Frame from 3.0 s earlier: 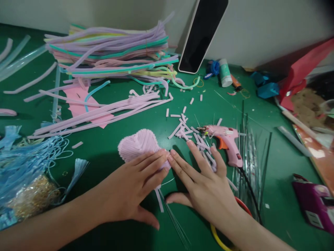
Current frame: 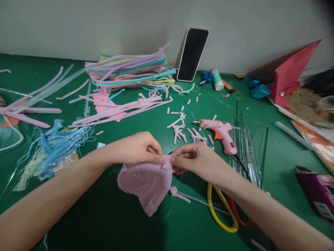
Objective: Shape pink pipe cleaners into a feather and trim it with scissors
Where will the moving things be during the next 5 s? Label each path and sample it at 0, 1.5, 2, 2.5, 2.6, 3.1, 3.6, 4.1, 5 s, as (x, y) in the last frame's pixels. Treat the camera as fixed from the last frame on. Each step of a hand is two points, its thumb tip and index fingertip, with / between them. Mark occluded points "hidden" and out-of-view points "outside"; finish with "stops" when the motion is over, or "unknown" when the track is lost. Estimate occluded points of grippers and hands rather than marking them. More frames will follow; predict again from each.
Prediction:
pink pipe cleaner feather: (148, 180) (148, 181) (147, 181) (146, 183) (146, 182) (147, 180) (163, 153) (147, 122) (154, 128)
left hand: (167, 164)/(161, 168) (168, 164)/(161, 165) (166, 162)/(161, 164) (167, 163)/(162, 166) (165, 161)/(161, 164) (164, 158)/(161, 162) (173, 135)/(174, 132) (145, 128)/(149, 128) (157, 141)/(159, 145)
right hand: (165, 162)/(168, 164) (164, 175)/(170, 162) (165, 179)/(168, 159) (167, 158)/(170, 160) (168, 165)/(171, 162) (168, 174)/(172, 171) (177, 156)/(179, 156) (164, 182)/(154, 172) (166, 150)/(169, 153)

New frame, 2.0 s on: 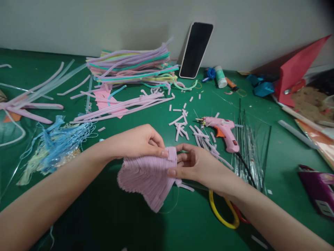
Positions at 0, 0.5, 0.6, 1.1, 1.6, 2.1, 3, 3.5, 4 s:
pink pipe cleaner feather: (149, 176) (148, 179) (148, 178) (149, 176) (165, 148) (150, 117) (157, 124) (161, 124) (154, 120)
left hand: (168, 158)/(163, 160) (170, 159)/(164, 162) (167, 157)/(163, 160) (166, 154)/(163, 158) (176, 130)/(177, 128) (148, 123)/(152, 123) (160, 137)/(161, 141) (162, 137)/(157, 147) (147, 122)/(153, 130)
right hand: (167, 175)/(170, 155) (169, 154)/(172, 156) (171, 161)/(173, 159) (171, 170)/(174, 167) (180, 152)/(182, 153) (167, 178)/(157, 168) (169, 146)/(171, 149) (161, 150)/(164, 153) (174, 152)/(180, 147)

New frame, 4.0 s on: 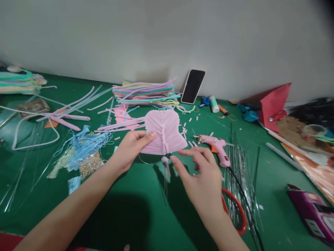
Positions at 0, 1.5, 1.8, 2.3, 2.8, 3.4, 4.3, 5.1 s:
pink pipe cleaner feather: (163, 132) (165, 133) (163, 138) (162, 139) (163, 141) (163, 140) (165, 141) (180, 135)
left hand: (159, 133)/(162, 140) (156, 132)/(158, 141) (167, 146)/(168, 140) (168, 146)/(169, 142) (168, 147)/(170, 141) (167, 146)/(168, 142) (168, 142)/(168, 143) (173, 151)/(169, 157)
right hand: (176, 156)/(180, 153) (196, 154)/(193, 147) (186, 154)/(184, 152) (181, 156)/(178, 156) (173, 158)/(172, 162) (169, 164)/(169, 166) (170, 157)/(169, 160) (172, 156)/(170, 156)

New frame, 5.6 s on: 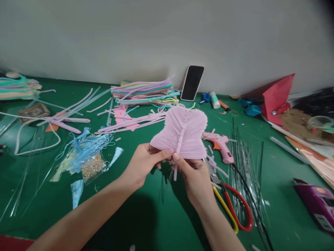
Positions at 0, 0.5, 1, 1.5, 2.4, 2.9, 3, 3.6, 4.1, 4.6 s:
pink pipe cleaner feather: (182, 133) (183, 134) (183, 137) (185, 137) (176, 136) (177, 136) (179, 137) (177, 136) (174, 134) (173, 133)
left hand: (175, 151)/(172, 155) (175, 148)/(172, 150) (174, 150)/(169, 155) (177, 151)/(174, 150) (178, 153)/(176, 146) (179, 155)/(178, 148) (180, 156)/(179, 153) (179, 154)/(176, 151) (175, 150)/(173, 147) (172, 147)/(170, 148)
right hand: (173, 155)/(173, 155) (174, 153)/(173, 149) (176, 152)/(179, 143) (177, 151)/(179, 143) (182, 153)/(185, 152) (186, 152)/(188, 153) (185, 154)/(188, 155) (200, 147)/(193, 150) (207, 145)/(191, 145) (191, 153)/(192, 145)

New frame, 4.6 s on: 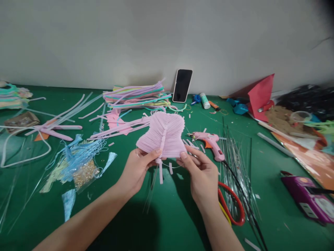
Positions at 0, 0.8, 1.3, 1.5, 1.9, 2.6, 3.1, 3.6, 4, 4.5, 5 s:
pink pipe cleaner feather: (164, 135) (165, 135) (170, 138) (167, 134) (161, 129) (161, 128) (177, 145) (165, 166) (163, 169) (163, 158) (164, 156)
left hand: (164, 149)/(163, 150) (166, 152)/(165, 146) (160, 148)/(156, 150) (157, 145)/(153, 149) (150, 141)/(147, 144) (149, 140)/(146, 143) (160, 149)/(162, 153) (162, 165)/(159, 158) (163, 162)/(161, 158) (159, 163)/(158, 159) (163, 169)/(160, 163)
right hand: (182, 153)/(184, 146) (181, 152)/(182, 155) (173, 155)/(172, 156) (169, 158)/(167, 161) (169, 161)/(169, 158) (170, 161)/(172, 156) (180, 154)/(177, 151) (173, 158)/(169, 155) (168, 161)/(166, 156) (173, 156)/(174, 165) (167, 163)/(164, 161)

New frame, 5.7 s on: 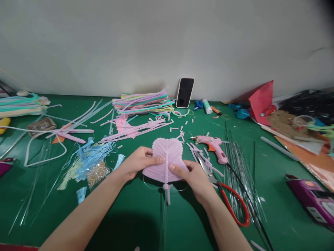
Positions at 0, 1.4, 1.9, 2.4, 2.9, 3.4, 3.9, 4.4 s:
pink pipe cleaner feather: (167, 160) (174, 159) (166, 140) (177, 144) (178, 141) stops
left hand: (167, 161)/(165, 161) (170, 162)/(168, 165) (153, 136)/(164, 144) (162, 144)/(169, 156) (161, 143)/(170, 151) (174, 158)/(171, 158) (172, 153)/(169, 156) (172, 156)/(171, 157)
right hand: (170, 167)/(168, 167) (184, 151)/(179, 150) (178, 157)/(179, 148) (169, 161)/(178, 144) (171, 160)/(190, 141) (182, 153)/(183, 150) (175, 155)/(176, 150) (175, 157)/(178, 150)

